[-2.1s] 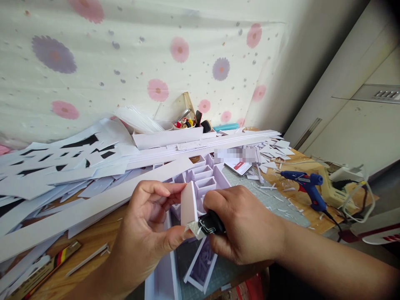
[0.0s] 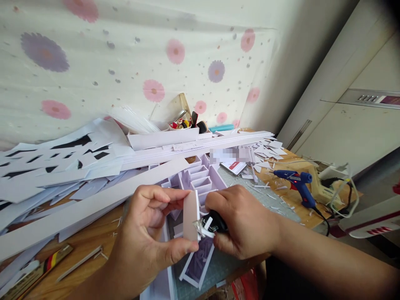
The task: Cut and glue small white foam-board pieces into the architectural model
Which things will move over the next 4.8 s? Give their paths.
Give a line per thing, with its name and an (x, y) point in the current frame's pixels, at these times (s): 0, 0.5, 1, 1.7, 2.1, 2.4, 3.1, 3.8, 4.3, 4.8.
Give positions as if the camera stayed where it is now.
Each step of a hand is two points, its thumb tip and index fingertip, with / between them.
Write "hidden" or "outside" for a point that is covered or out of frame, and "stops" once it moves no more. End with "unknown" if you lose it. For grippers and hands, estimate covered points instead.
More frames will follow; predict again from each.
small white foam-board piece: (191, 216) (193, 223) (195, 221) (194, 222) (194, 224) (196, 231) (190, 204) (191, 215) (190, 215) (194, 222)
black utility knife: (214, 222) (217, 219) (223, 196) (218, 222) (217, 217) (219, 208) (261, 191) (218, 224) (217, 224) (218, 219)
left hand: (198, 239)/(171, 204) (200, 248)/(170, 208) (200, 246)/(172, 209) (201, 246)/(172, 209) (199, 250)/(170, 216) (201, 253)/(173, 217) (187, 216)/(173, 200) (197, 239)/(173, 209) (192, 238)/(168, 211) (198, 244)/(172, 215)
right hand: (211, 231)/(207, 218) (214, 227)/(208, 216) (217, 207)/(215, 200) (215, 230)/(211, 218) (215, 224)/(209, 211) (215, 214)/(211, 203) (261, 198)/(262, 197) (214, 229)/(214, 223) (210, 229)/(211, 221) (214, 223)/(212, 216)

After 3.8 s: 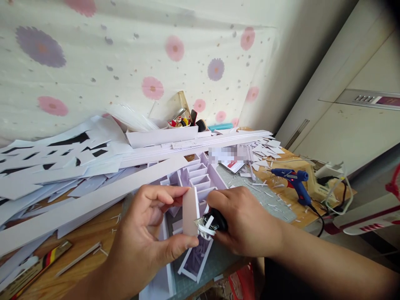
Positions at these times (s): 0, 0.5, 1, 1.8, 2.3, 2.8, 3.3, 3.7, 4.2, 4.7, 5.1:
small white foam-board piece: (190, 211) (188, 211) (193, 218) (194, 216) (193, 206) (193, 211) (191, 216) (191, 219) (193, 223) (193, 226) (188, 208)
black utility knife: (216, 220) (215, 221) (216, 215) (234, 176) (262, 191) (221, 225) (217, 215) (217, 217) (218, 215) (214, 202) (234, 176)
left hand: (195, 234)/(172, 205) (190, 233)/(167, 207) (197, 239)/(171, 211) (195, 233)/(176, 212) (188, 220)/(177, 206) (196, 235)/(176, 209) (197, 239)/(172, 214) (196, 241)/(171, 218) (197, 247)/(171, 224) (195, 245)/(171, 222) (189, 227)/(169, 210)
right hand: (212, 225)/(212, 219) (208, 225)/(209, 218) (212, 219)/(210, 213) (229, 182)/(230, 182) (253, 196)/(256, 198) (222, 230)/(219, 225) (220, 221)/(216, 216) (220, 221)/(215, 216) (218, 218)/(213, 213) (209, 207)/(210, 201) (232, 183)/(230, 182)

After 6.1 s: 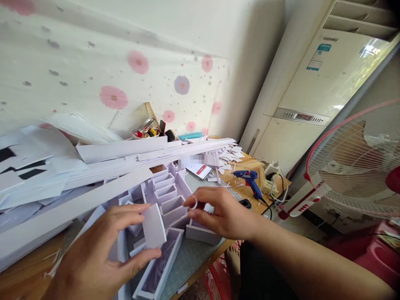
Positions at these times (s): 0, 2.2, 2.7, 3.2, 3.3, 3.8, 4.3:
right hand: (188, 214)/(184, 213) (165, 225)/(155, 187) (171, 208)/(165, 197) (170, 211)/(158, 182) (167, 214)/(152, 189) (139, 222)/(127, 230) (139, 243)/(147, 249)

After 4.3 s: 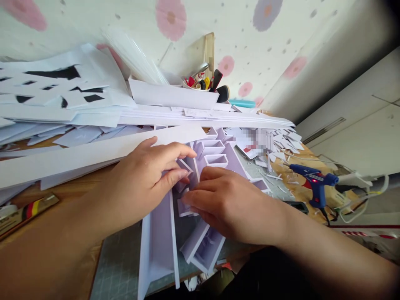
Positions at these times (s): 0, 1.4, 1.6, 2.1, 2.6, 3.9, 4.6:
small white foam-board piece: (186, 169) hidden hidden hidden hidden (228, 192) (189, 158)
left hand: (185, 167)/(196, 160) (186, 182)/(194, 172) (186, 184)/(193, 173) (183, 186)/(192, 181) (175, 184)/(189, 188) (212, 226)/(217, 152) (200, 166)/(179, 138)
right hand: (192, 205)/(196, 212) (189, 214)/(191, 217) (190, 217)/(193, 218) (187, 212)/(189, 216) (192, 206)/(187, 216) (264, 203)/(268, 193) (268, 201)/(252, 182)

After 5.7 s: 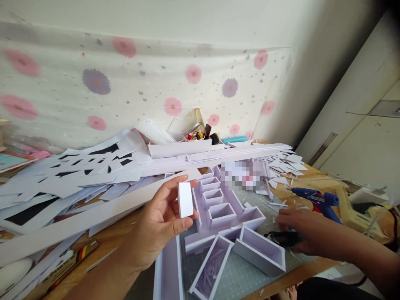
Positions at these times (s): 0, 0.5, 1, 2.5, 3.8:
small white foam-board piece: (185, 199) (195, 215) (197, 216) (198, 223) (199, 227)
black utility knife: (284, 238) (251, 217) (230, 221) (223, 229) (224, 224)
left hand: (193, 216)/(186, 180) (206, 236)/(197, 197) (208, 239)/(201, 196) (211, 250)/(199, 209) (211, 251)/(201, 210)
right hand: (307, 238)/(291, 238) (258, 229)/(242, 211) (229, 223)/(231, 219) (227, 217)/(225, 222) (237, 215)/(229, 220)

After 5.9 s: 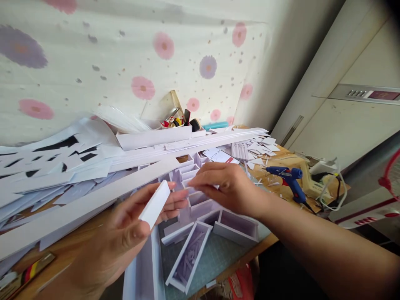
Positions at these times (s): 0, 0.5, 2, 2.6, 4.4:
small white foam-board piece: (154, 205) (149, 199) (176, 210) hidden hidden
left hand: (147, 215)/(169, 185) (132, 205)/(158, 185) (172, 212)/(182, 192) (171, 217)/(193, 207) unknown
right hand: (197, 185)/(186, 189) (212, 176)/(206, 178) (179, 211)/(182, 208) (121, 208)/(134, 202) (177, 228)/(164, 218)

